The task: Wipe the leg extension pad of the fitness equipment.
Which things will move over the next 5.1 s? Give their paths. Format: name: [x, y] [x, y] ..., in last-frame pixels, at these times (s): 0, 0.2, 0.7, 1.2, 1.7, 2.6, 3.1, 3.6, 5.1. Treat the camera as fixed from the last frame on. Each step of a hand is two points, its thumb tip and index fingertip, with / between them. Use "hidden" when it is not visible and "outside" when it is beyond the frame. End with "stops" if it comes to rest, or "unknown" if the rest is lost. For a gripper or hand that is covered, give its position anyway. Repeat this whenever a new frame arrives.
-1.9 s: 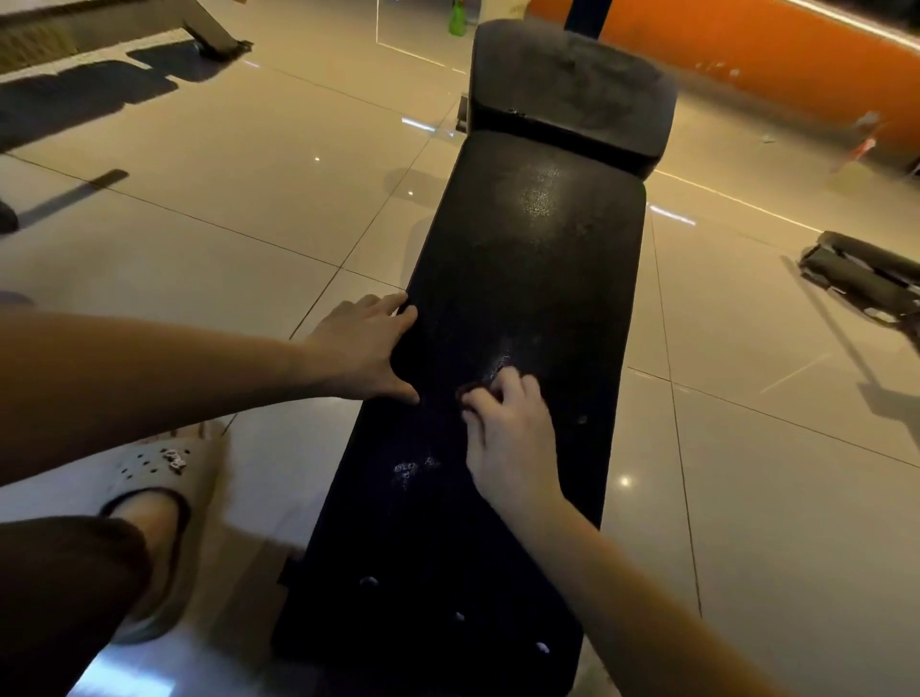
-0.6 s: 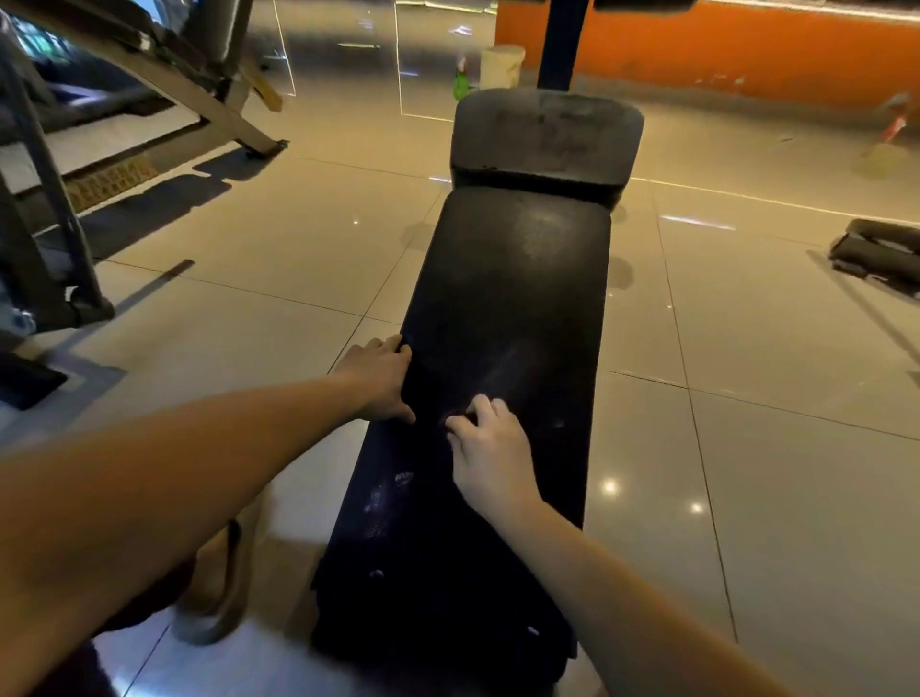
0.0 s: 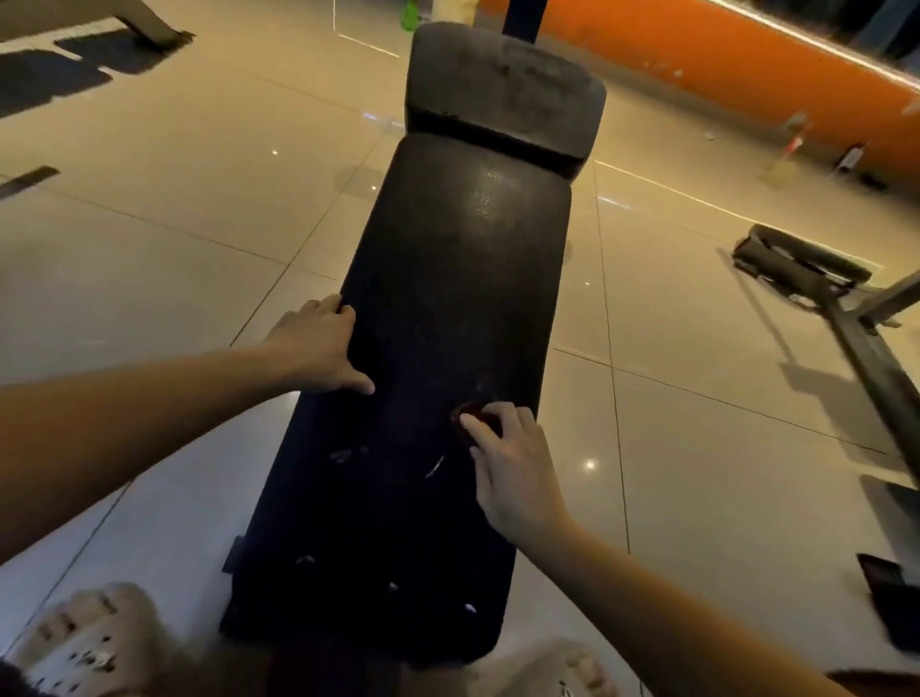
dark red cleaning cloth: [477, 417] [489, 396] [513, 366] [515, 342] [518, 387] [495, 447] [527, 360] [504, 350] [493, 436]
left hand: [379, 396]/[352, 320] [405, 405]/[353, 318] [407, 405]/[351, 304] [407, 403]/[353, 302] [406, 405]/[351, 310] [406, 403]/[353, 323] [407, 405]/[356, 329] [407, 404]/[353, 322] [397, 402]/[354, 311]
right hand: [477, 449]/[467, 417] [490, 416]/[485, 396] [510, 374]/[508, 364] [516, 347]/[514, 336] [512, 395]/[512, 384] [490, 457]/[490, 451] [523, 347]/[534, 331] [501, 367]/[514, 348] [490, 454]/[501, 429]

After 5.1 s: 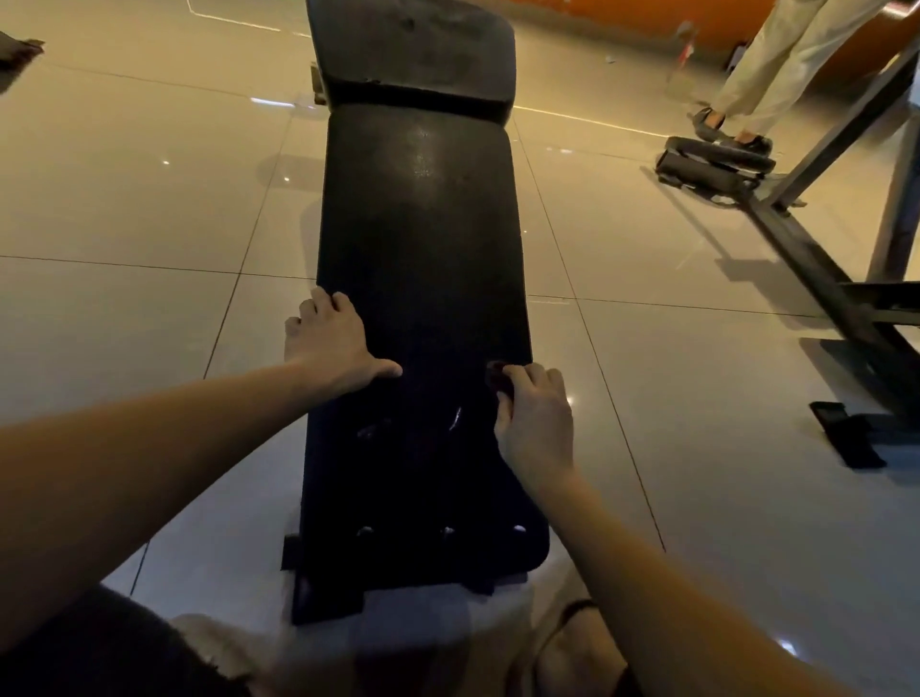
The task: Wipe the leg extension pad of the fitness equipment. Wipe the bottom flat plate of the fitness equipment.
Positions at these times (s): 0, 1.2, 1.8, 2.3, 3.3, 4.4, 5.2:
dark red cleaning cloth: [499, 378] [501, 551] [530, 541] [311, 543] [424, 516] [452, 527] [512, 547]
left hand: [404, 371]/[337, 297] [493, 581]/[494, 588] [361, 582]/[319, 549] [335, 581]/[320, 556] [351, 584]/[311, 539] stops
right hand: [501, 394]/[504, 370] [505, 550]/[517, 533] [533, 530]/[542, 527] [308, 549]/[323, 522] [420, 511]/[434, 489] [445, 539]/[455, 509] [504, 544]/[512, 529]

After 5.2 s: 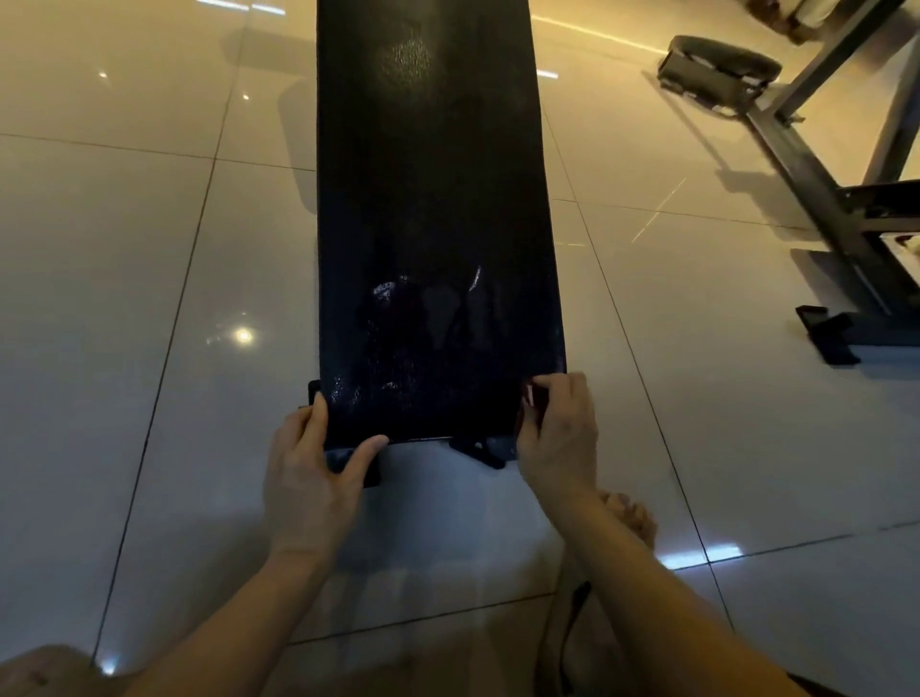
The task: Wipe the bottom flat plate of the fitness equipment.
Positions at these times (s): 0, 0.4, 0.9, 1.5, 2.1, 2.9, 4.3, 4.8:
dark red cleaning cloth: [535, 401] [516, 361] [431, 302] [389, 372] [364, 252] [447, 328] [445, 382] [506, 205]
left hand: [378, 438]/[329, 397] [379, 437]/[327, 398] [377, 436]/[331, 400] [377, 436]/[331, 397] [382, 433]/[333, 397] [389, 433]/[351, 413] [418, 400]/[338, 377] [416, 400]/[336, 373]
right hand: [526, 398]/[534, 385] [507, 360]/[514, 348] [425, 313]/[432, 296] [393, 372]/[391, 362] [368, 251]/[367, 236] [449, 322]/[447, 322] [439, 377]/[437, 373] [492, 216]/[496, 201]

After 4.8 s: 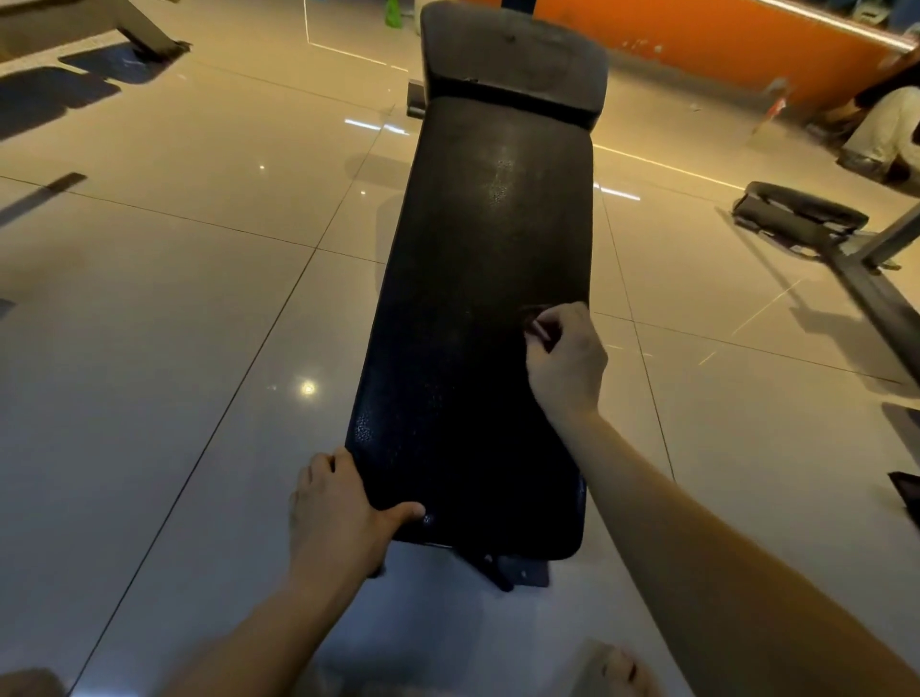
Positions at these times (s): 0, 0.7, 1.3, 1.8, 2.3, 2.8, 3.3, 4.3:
dark red cleaning cloth: [542, 328] [464, 500] [435, 648] [357, 659] [390, 555] [421, 549] [363, 549] [480, 573]
left hand: [424, 500]/[357, 456] [371, 517]/[353, 467] [458, 636]/[435, 615] [350, 642]/[343, 629] [383, 506]/[388, 428] [386, 507]/[389, 434] [386, 508]/[391, 431] [374, 503]/[373, 441]
right hand: [528, 336]/[532, 323] [488, 484]/[490, 480] [463, 597]/[437, 592] [358, 639]/[374, 638] [405, 533]/[401, 539] [427, 550]/[435, 546] [369, 544]/[376, 539] [480, 565]/[481, 565]

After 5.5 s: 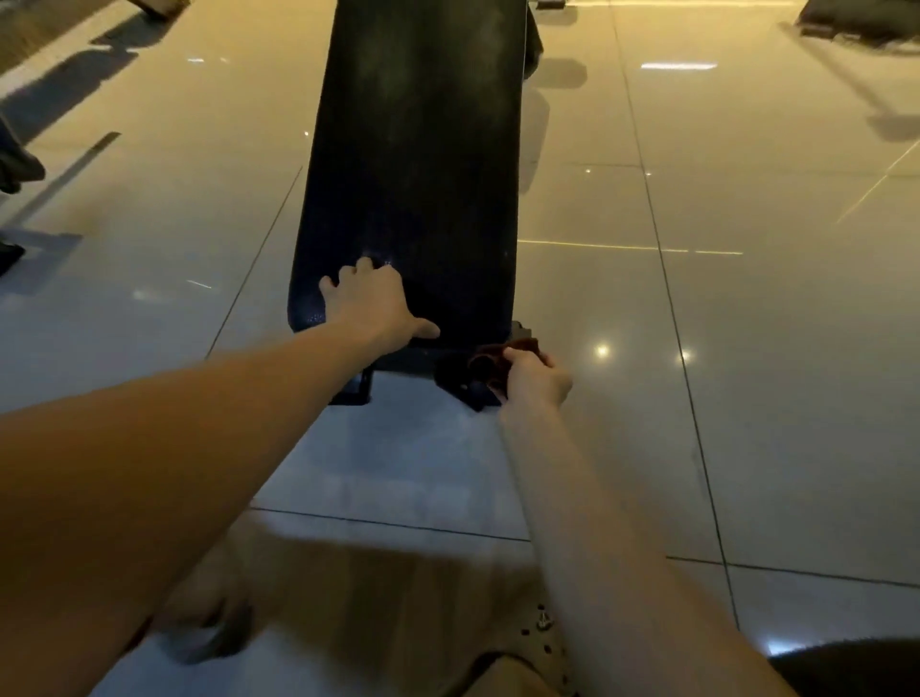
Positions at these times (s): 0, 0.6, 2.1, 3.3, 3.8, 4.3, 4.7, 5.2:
dark red cleaning cloth: [505, 366] [577, 312] [535, 278] [529, 229] [527, 265] [534, 319] [537, 268] [536, 185]
left hand: [444, 329]/[389, 275] [447, 331]/[386, 271] [494, 286]/[483, 178] [493, 286]/[482, 178] [489, 284]/[481, 179] [487, 283]/[478, 180] [490, 285]/[479, 181] [495, 285]/[480, 175]
right hand: [504, 353]/[519, 344] [576, 303]/[590, 271] [526, 281]/[521, 279] [524, 211]/[520, 222] [519, 259]/[517, 263] [521, 304]/[519, 313] [526, 267]/[537, 261] [531, 168]/[532, 169]

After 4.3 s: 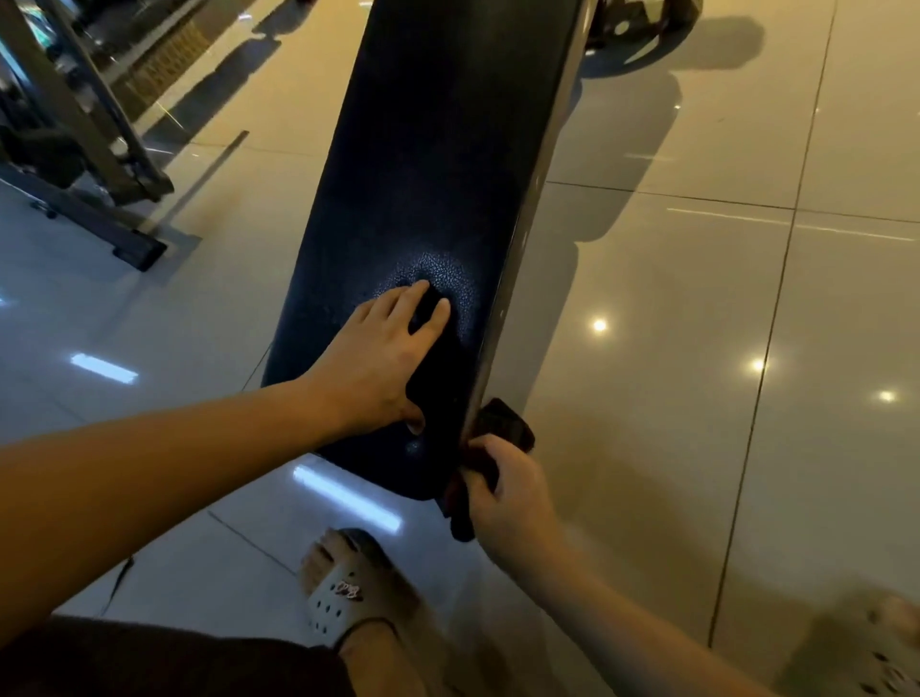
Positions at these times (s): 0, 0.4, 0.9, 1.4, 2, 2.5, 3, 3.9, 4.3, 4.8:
dark red cleaning cloth: [470, 481] [494, 416] [519, 306] [501, 389] [508, 370] [514, 317] [520, 297] [534, 259] [533, 265] [525, 295]
left hand: [431, 421]/[447, 293] [431, 425]/[447, 295] [428, 434]/[443, 292] [432, 428]/[448, 291] [434, 416]/[449, 293] [427, 418]/[444, 295] [430, 417]/[444, 293] [478, 312]/[450, 197] stops
right hand: [462, 459]/[454, 470] [487, 406]/[485, 416] [516, 284]/[519, 283] [497, 385]/[488, 377] [494, 357]/[492, 359] [512, 299]/[511, 302] [519, 276]/[519, 278] [531, 238]/[532, 235] [530, 244]/[531, 245] [516, 277]/[512, 280]

